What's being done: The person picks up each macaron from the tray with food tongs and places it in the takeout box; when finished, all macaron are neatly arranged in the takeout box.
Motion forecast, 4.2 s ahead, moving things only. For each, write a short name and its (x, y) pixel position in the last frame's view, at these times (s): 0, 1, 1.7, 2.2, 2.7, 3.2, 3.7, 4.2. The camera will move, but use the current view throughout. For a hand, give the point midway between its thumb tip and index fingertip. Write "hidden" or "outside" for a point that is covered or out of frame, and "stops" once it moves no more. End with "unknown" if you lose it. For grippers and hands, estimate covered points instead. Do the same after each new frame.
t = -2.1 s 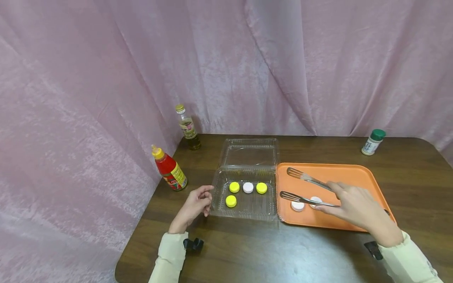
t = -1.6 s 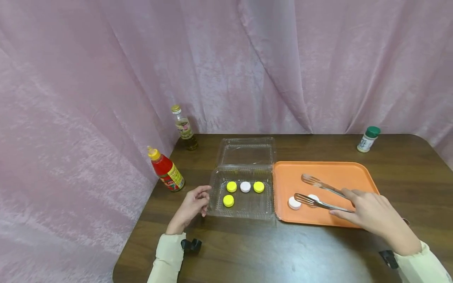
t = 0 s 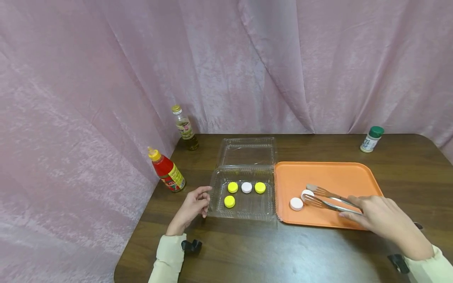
metal food tongs: (352, 207) (332, 193) (311, 188) (292, 189) (281, 196) (279, 198) (285, 193) (295, 193)
white macaron: (307, 196) (288, 185) (267, 183) (252, 189) (246, 200) stops
right hand: (341, 211) (321, 198) (298, 192) (281, 192) (273, 200) (271, 203) (276, 196) (291, 195)

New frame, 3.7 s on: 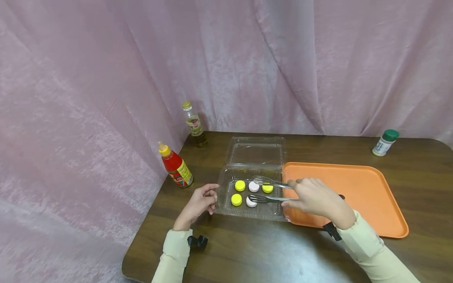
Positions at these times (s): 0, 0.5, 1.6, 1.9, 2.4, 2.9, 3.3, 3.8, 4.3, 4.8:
metal food tongs: (292, 193) (303, 194) (338, 202) (343, 205) (348, 216) (348, 218) (348, 214) (344, 208) (340, 204) (333, 203)
white macaron: (304, 205) (304, 205) (304, 205) (304, 205) (304, 205) (304, 204) (303, 199) (301, 191) (297, 190) (290, 189)
right hand: (284, 196) (299, 196) (328, 203) (333, 207) (337, 218) (336, 220) (334, 215) (333, 209) (329, 208) (323, 207)

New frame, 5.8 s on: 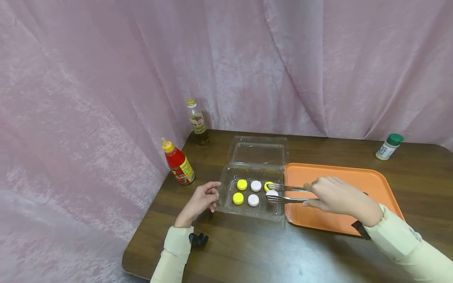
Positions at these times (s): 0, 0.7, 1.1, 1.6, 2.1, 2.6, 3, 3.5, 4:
metal food tongs: (311, 195) (301, 195) (300, 196) (306, 191) (314, 187) (336, 189) (356, 193) (381, 198) (403, 205)
right hand: (303, 200) (296, 202) (294, 202) (298, 198) (310, 192) (329, 192) (349, 198) (372, 201) (392, 205)

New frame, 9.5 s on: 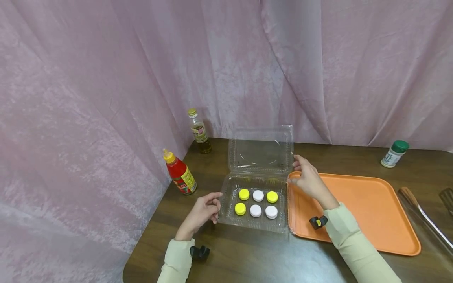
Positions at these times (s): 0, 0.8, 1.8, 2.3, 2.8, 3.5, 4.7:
clear plastic takeout box: (258, 186) (257, 188) (256, 194) (257, 187) (256, 185) (256, 193) (256, 199)
right hand: (289, 167) (291, 169) (299, 179) (301, 141) (291, 150) (295, 170) (293, 215)

